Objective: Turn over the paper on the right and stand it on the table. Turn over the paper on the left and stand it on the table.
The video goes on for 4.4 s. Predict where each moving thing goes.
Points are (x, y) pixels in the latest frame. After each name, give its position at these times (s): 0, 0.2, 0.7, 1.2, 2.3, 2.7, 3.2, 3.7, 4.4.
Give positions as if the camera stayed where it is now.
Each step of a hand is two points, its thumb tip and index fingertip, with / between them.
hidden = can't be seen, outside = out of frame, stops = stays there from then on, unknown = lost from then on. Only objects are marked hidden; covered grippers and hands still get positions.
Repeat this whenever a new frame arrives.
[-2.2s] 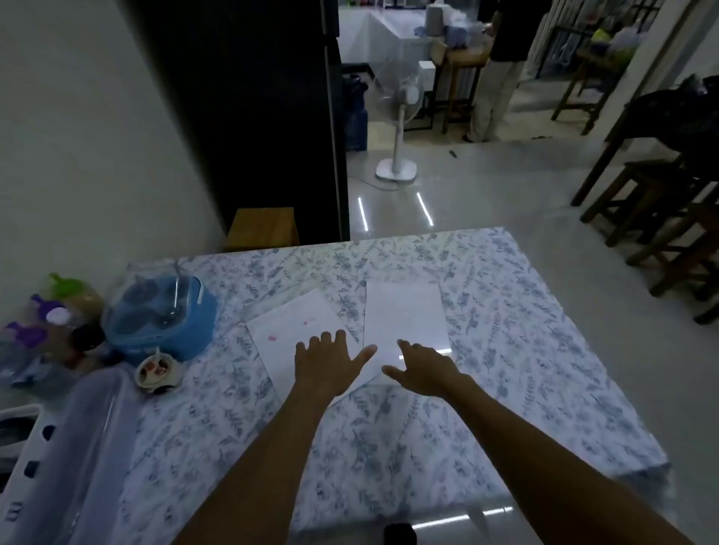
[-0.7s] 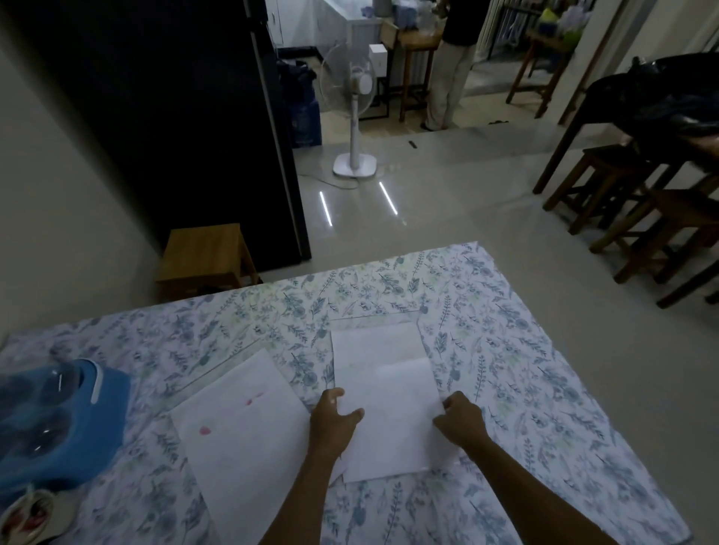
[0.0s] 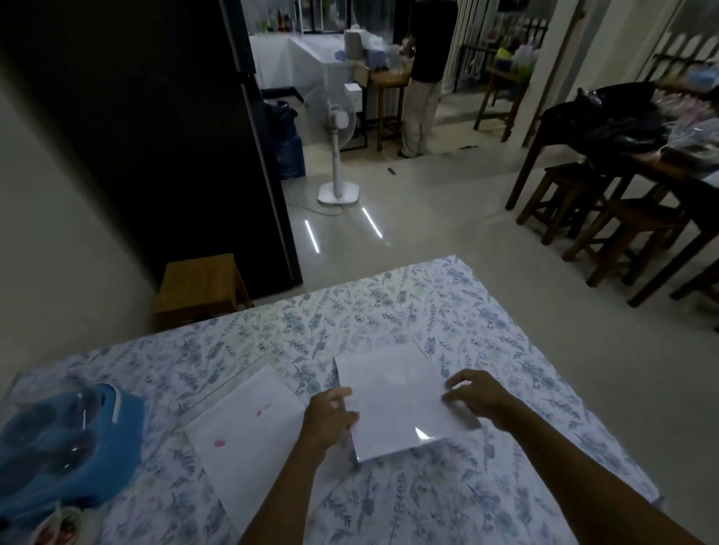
Thai food menu in clear stand: (400, 400) (407, 378) (385, 326) (379, 316) stops
Chinese food menu in clear stand: (258, 447) (258, 447) (258, 447) (258, 447) (258, 447) (258, 447) (258, 447) (259, 457) (248, 466)
left hand: (359, 419)/(353, 395) (353, 388)/(349, 376) (338, 342)/(338, 336) (327, 319)/(330, 329) (331, 325)/(327, 337) (332, 341)/(307, 338) (262, 475)/(239, 473) (260, 503)/(233, 505) (175, 501)/(176, 500)
right hand: (446, 398)/(447, 390) (454, 361)/(452, 364) (436, 312)/(430, 310) (424, 306)/(421, 306) (415, 310)/(418, 314) (402, 349)/(418, 337) (320, 457)/(334, 436) (311, 471)/(329, 443) (323, 458)/(307, 456)

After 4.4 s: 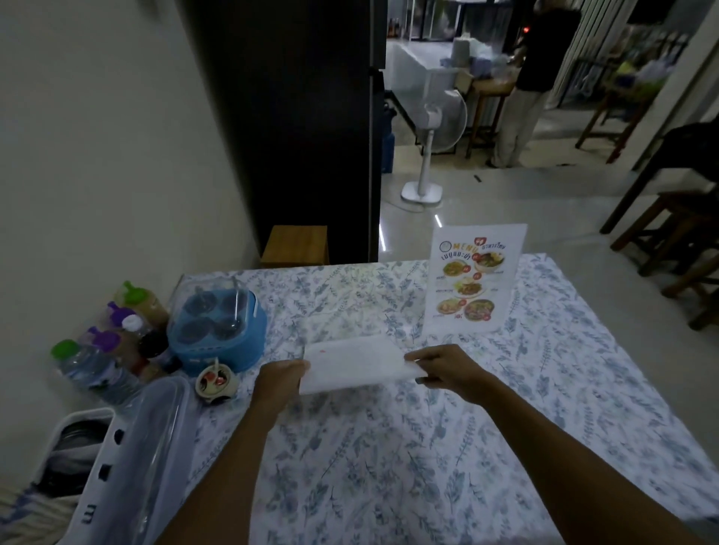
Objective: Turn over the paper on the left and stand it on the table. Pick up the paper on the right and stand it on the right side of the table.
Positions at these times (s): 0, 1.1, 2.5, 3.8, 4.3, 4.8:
Thai food menu in clear stand: (472, 281) (472, 281) (472, 281) (497, 260) (540, 237) (539, 230)
Chinese food menu in clear stand: (357, 363) (339, 293) stops
left hand: (310, 366)/(307, 369) (308, 267)/(298, 284) (425, 291)/(411, 294) (463, 265)/(459, 269) (511, 243)/(508, 245) (513, 233)/(505, 237)
right hand: (422, 366)/(408, 363) (379, 261)/(380, 267) (482, 299)/(490, 283) (533, 264)/(535, 269) (575, 245)/(575, 248) (574, 233)/(574, 238)

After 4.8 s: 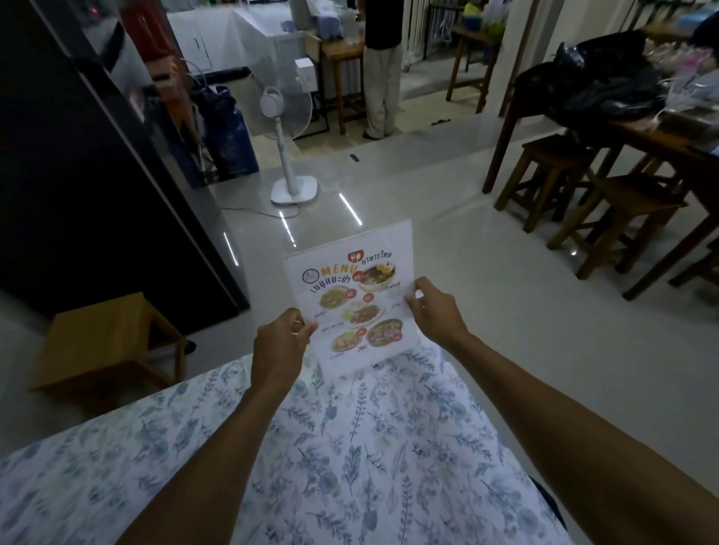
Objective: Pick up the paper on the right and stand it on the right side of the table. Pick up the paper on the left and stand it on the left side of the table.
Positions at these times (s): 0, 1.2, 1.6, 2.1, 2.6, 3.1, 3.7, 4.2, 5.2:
Thai food menu in clear stand: (357, 301) (360, 280) (362, 282) (362, 282) (362, 282) (362, 282) (362, 282) (362, 282) hidden
left hand: (316, 322)/(304, 334) (318, 297)/(310, 306) (325, 311)/(297, 291) (268, 398)/(227, 359) outside outside outside outside outside
right hand: (409, 292)/(412, 296) (405, 278)/(409, 274) (404, 296)/(424, 284) (327, 369)/(355, 341) outside outside outside outside outside

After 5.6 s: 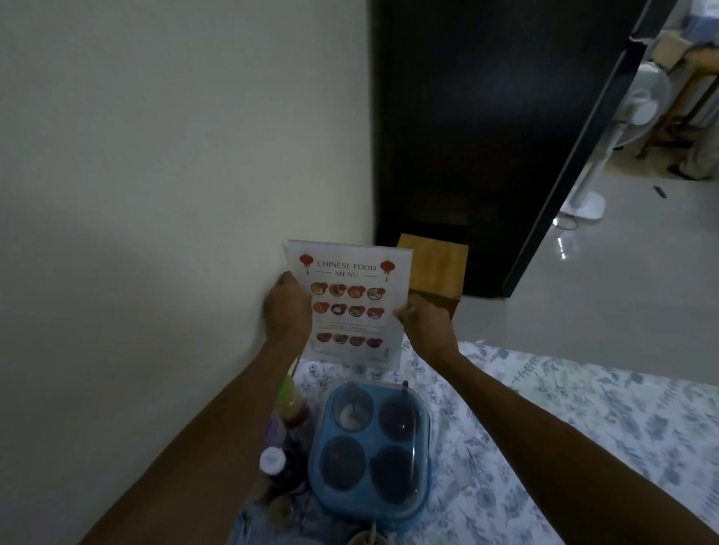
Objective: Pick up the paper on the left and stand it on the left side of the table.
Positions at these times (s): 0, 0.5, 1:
left hand: (307, 289)/(296, 287) (320, 300)/(302, 282) (317, 312)/(303, 295)

